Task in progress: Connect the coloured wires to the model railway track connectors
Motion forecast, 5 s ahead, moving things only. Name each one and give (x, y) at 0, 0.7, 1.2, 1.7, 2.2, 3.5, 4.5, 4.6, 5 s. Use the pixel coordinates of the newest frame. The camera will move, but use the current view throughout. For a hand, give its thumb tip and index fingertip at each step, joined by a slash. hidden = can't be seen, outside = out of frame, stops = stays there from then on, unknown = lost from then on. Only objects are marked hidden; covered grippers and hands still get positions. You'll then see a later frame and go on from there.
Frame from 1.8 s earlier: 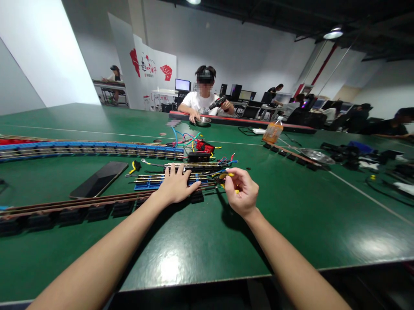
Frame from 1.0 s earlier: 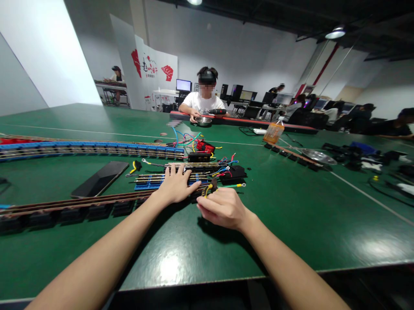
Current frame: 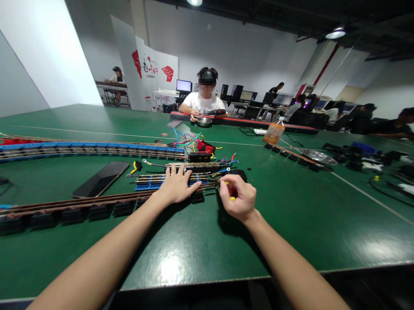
yellow-handled pliers: (226, 187) (232, 179) (246, 164) (241, 164) (240, 165) (232, 172) (241, 169) (242, 168) (245, 167)
right hand: (221, 185)/(220, 183) (244, 174)/(242, 168) (251, 162)/(255, 155) (242, 164)/(244, 157) (236, 169)/(241, 155) (234, 180)/(226, 167) unknown

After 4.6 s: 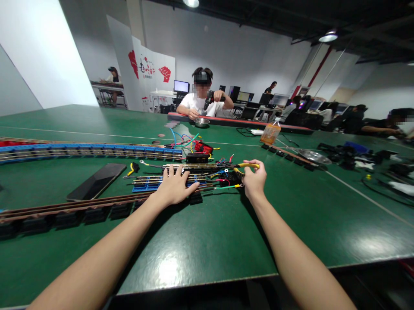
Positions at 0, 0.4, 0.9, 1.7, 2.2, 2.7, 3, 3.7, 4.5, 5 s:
yellow-handled pliers: (240, 169) (243, 167) (244, 163) (238, 164) (232, 170) (225, 173) (226, 173) (238, 165) stops

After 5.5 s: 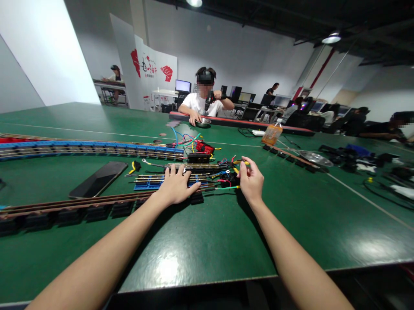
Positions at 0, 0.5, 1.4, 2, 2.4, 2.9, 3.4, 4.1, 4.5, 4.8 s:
yellow-handled pliers: (239, 166) (239, 164) (232, 170) (218, 186) (209, 185) (217, 184) (226, 178) (236, 174) (225, 179) (218, 192)
right hand: (241, 163)/(241, 158) (238, 166)/(242, 155) (238, 172)/(239, 158) (220, 192)/(211, 182) (213, 199)/(201, 192) (221, 192)/(211, 184) (227, 182)/(226, 173) (244, 176)/(244, 162) (232, 181)/(229, 170) (212, 196)/(211, 183)

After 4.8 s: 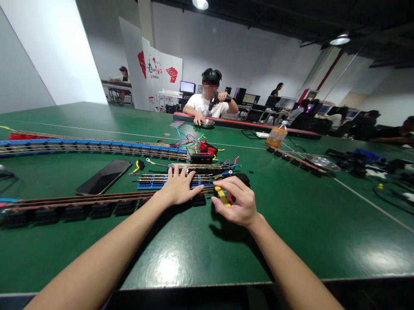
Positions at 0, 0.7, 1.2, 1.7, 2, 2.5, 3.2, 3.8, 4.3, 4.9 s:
yellow-handled pliers: (221, 194) (206, 206) (220, 199) (230, 183) (232, 179) (231, 178) (228, 179) (250, 207) (239, 213) (237, 217)
right hand: (215, 197)/(214, 184) (199, 216)/(194, 205) (211, 202)/(206, 193) (235, 180)/(232, 178) (240, 173)/(236, 170) (236, 172)/(235, 168) (222, 185)/(221, 169) (247, 212)/(251, 191) (233, 217)/(234, 197) (235, 220)/(227, 205)

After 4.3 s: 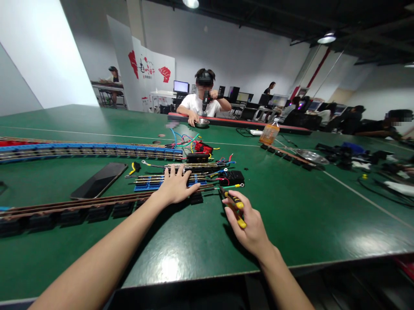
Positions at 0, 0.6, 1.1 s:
right hand: (229, 212)/(229, 193) (231, 215)/(222, 201) (230, 209)/(236, 196)

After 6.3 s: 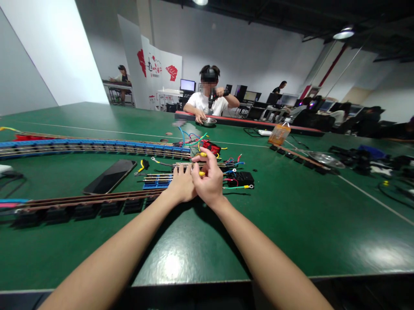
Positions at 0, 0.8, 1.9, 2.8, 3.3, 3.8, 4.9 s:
yellow-handled pliers: (201, 164) (251, 162) (237, 171) (246, 166) (252, 165) (252, 165) (256, 162)
left hand: (200, 185)/(199, 172) (207, 182)/(198, 171) stops
right hand: (191, 167)/(195, 150) (255, 160)/(256, 151) (240, 175)/(229, 167) (240, 165)/(243, 160) (247, 160)/(249, 156) (246, 160)/(249, 157) (261, 158)/(262, 152)

